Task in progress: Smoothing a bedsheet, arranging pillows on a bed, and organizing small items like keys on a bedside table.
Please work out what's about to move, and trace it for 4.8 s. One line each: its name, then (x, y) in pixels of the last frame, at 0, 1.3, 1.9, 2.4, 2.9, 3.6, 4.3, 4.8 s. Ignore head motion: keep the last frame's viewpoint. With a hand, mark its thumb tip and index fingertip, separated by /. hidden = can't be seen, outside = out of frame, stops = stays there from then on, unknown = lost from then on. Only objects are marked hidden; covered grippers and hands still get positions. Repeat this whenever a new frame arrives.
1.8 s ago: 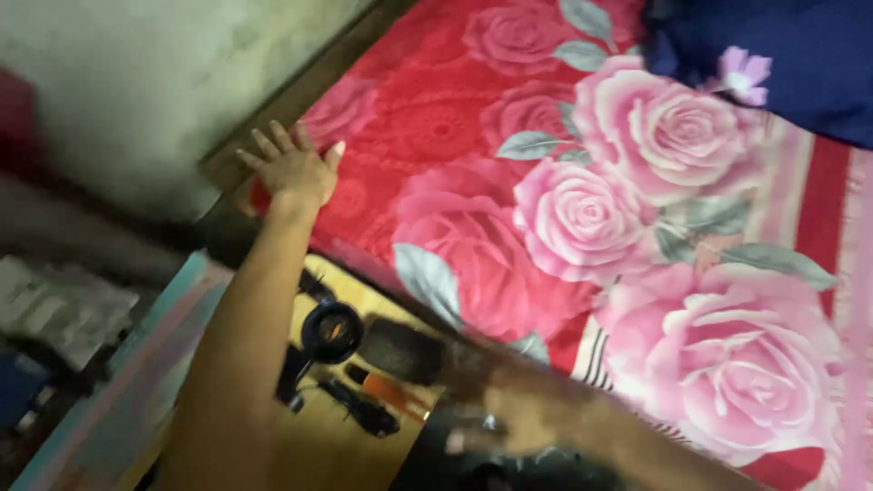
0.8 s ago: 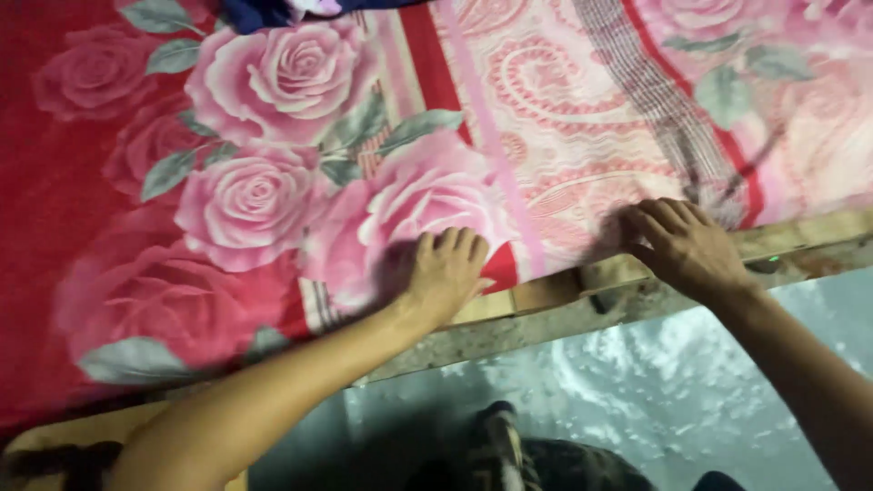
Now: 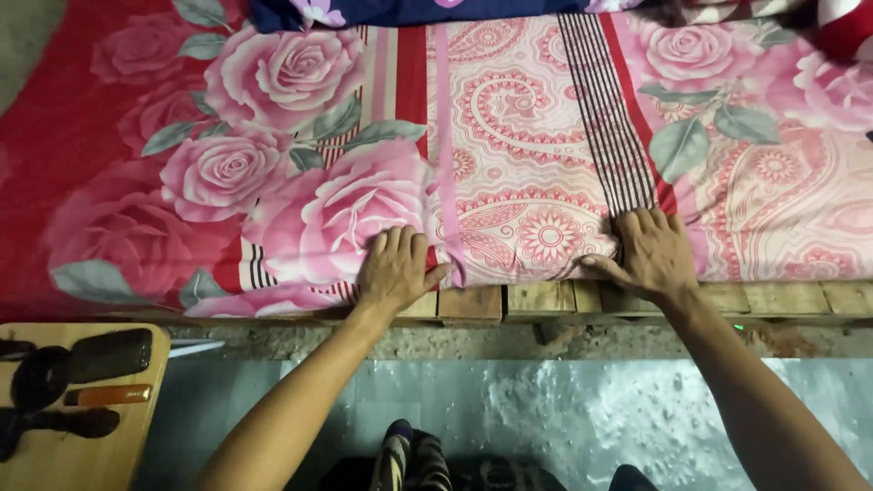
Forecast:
pink floral bedsheet: (491, 150) (489, 159) (486, 162) (481, 164) (492, 161) (471, 140) (583, 141) (681, 148)
left hand: (452, 272)/(416, 248) (451, 300)/(410, 286) (448, 316)/(409, 292) (405, 241)/(400, 220) (431, 411)/(405, 384) (443, 366)/(443, 358) (744, 297)/(763, 261) (862, 282)/(868, 227)
right hand: (590, 260)/(625, 230) (612, 263)/(636, 289) (602, 279)/(625, 295) (594, 227)/(594, 206) (520, 426)/(505, 410) (512, 305)/(512, 292) outside outside

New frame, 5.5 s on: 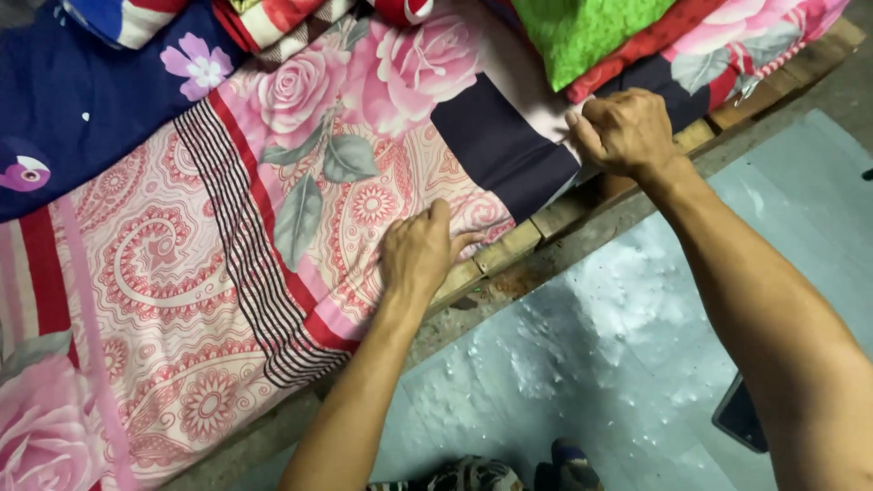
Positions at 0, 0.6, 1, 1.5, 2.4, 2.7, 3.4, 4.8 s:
pink floral bedsheet: (232, 245) (224, 265) (207, 265) (208, 265) (251, 224) (318, 199) (373, 184) (473, 135)
left hand: (477, 242)/(440, 225) (485, 271)/(456, 249) (521, 229)/(488, 214) (545, 329)/(561, 277) (630, 229)/(619, 208) (644, 197)/(635, 166) (645, 179)/(637, 166) (714, 149)/(736, 113)
right hand: (571, 123)/(601, 134) (589, 154)/(609, 162) (529, 157)/(538, 137) (629, 178)/(696, 141) (853, 100)/(832, 125) (820, 43)/(812, 78) (781, 48)/(777, 74) (837, 85)/(834, 89)

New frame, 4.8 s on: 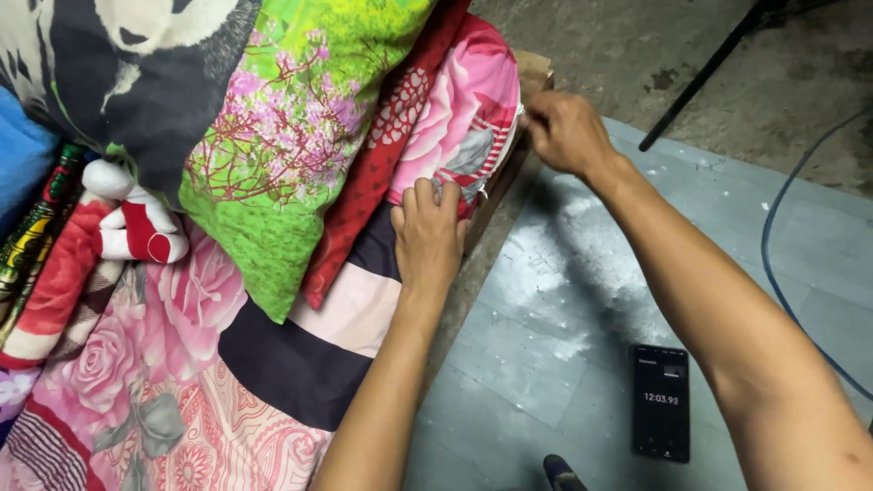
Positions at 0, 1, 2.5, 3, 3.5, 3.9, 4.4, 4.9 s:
pink floral bedsheet: (191, 382) (168, 416) (146, 455) outside outside outside outside outside
left hand: (464, 225)/(450, 199) (450, 251)/(444, 202) (454, 321)/(425, 282) (430, 357)/(396, 322) (420, 372)/(387, 334) (410, 472)/(369, 413) outside/(340, 438) outside/(317, 476)
right hand: (531, 120)/(532, 123) (442, 100)/(453, 52) (433, 200)/(463, 201) (367, 259)/(409, 245) (375, 272)/(397, 263) (373, 451)/(357, 414) (361, 473)/(349, 411) outside/(332, 436)

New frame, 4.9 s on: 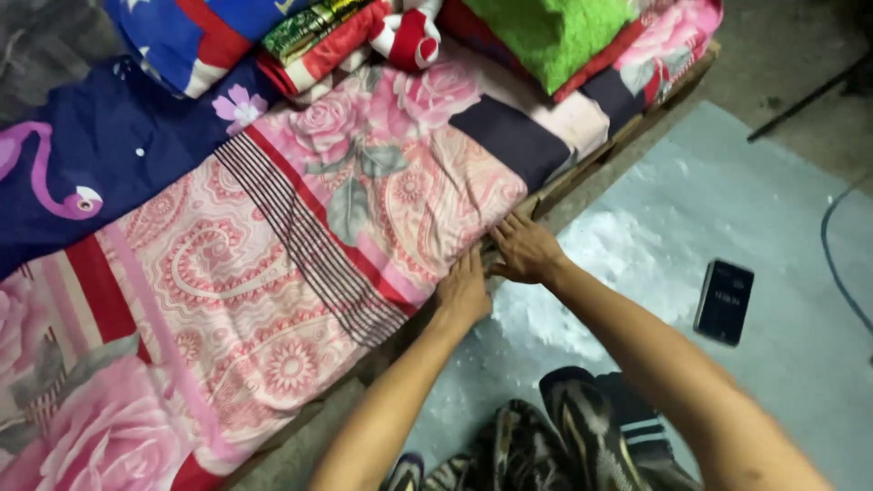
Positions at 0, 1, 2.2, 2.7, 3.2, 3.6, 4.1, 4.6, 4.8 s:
pink floral bedsheet: (259, 259) (238, 272) (225, 295) (217, 294) (213, 296) (222, 301) (205, 300) (168, 316) (172, 330)
left hand: (487, 294)/(474, 244) (432, 242)/(415, 203) (413, 345)/(403, 309) (402, 336)/(382, 307) (366, 375)/(353, 332) (362, 379)/(339, 344) (351, 395)/(323, 361) (262, 411)/(236, 370) (276, 479)/(266, 438)
right hand: (485, 273)/(488, 225) (427, 213)/(403, 180) (423, 311)/(411, 303) (414, 316)/(396, 290) (408, 337)/(385, 300) (389, 350)/(364, 321) (365, 393)/(344, 354) (283, 410)/(235, 371) (321, 447)/(275, 436)

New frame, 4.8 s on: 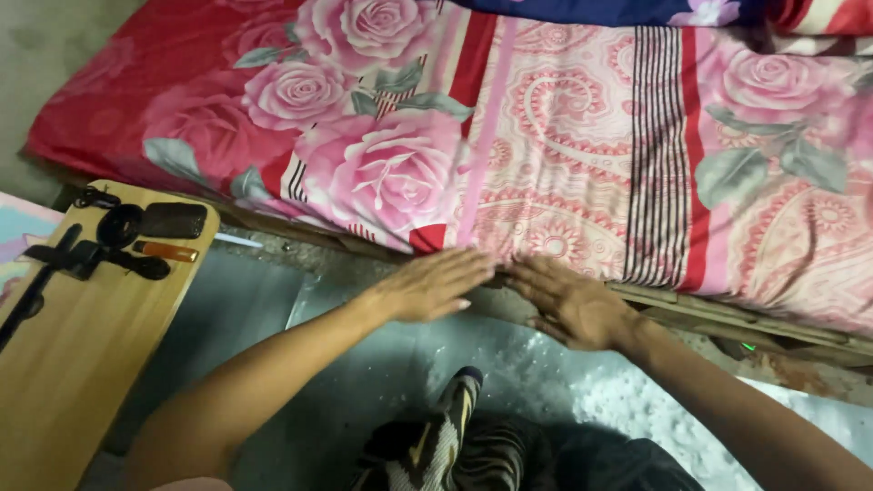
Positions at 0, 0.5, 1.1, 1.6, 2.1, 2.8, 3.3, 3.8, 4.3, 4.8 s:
pink floral bedsheet: (532, 136) (505, 133) (478, 134) (468, 130) (448, 123) (390, 102) (358, 92) (392, 90) (374, 107) (454, 118)
left hand: (472, 306)/(493, 274) (433, 288)/(451, 256) (375, 270)/(382, 243) (349, 264)/(349, 232) (309, 246)/(302, 222) (314, 237)/(312, 217) (298, 204)/(295, 210) (307, 218)/(310, 189) (316, 188)/(302, 201) (345, 194)/(338, 201)
right hand: (526, 324)/(507, 280) (472, 296)/(462, 258) (415, 300)/(414, 249) (374, 283)/(375, 235) (332, 296)/(322, 246) (319, 273)/(298, 224) (307, 203)/(300, 188) (317, 272)/(301, 243) (350, 317)/(336, 288) (349, 263)/(351, 197)

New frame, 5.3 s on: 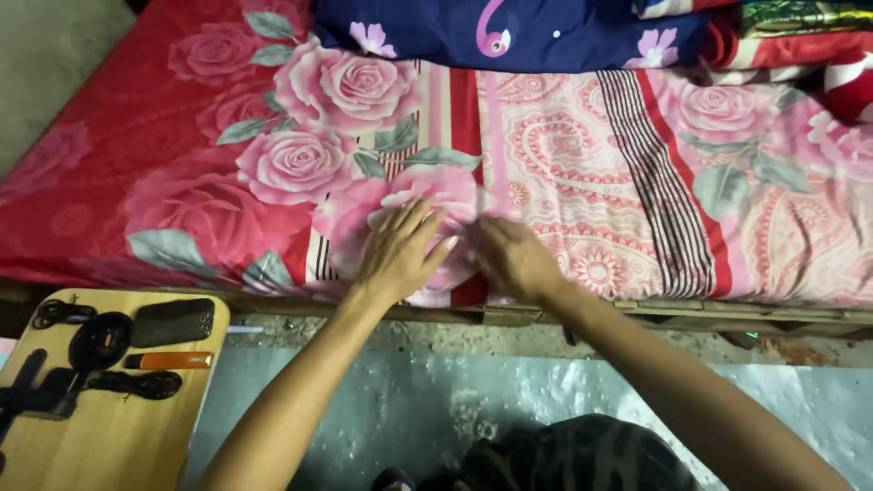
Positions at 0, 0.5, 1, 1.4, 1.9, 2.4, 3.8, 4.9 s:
pink floral bedsheet: (525, 170) (530, 174) (551, 178) (562, 181) (612, 185) (582, 183) (419, 152) (339, 156)
left hand: (452, 241)/(446, 212) (355, 211)/(324, 179) (401, 195)/(365, 174) (797, 176)/(784, 137) outside outside (310, 187)/(311, 166) (61, 211)/(84, 231)
right hand: (472, 260)/(469, 234) (663, 191)/(682, 175) (735, 214)/(755, 233) (788, 167)/(807, 139) outside outside (307, 190)/(318, 164) (127, 197)/(136, 168)

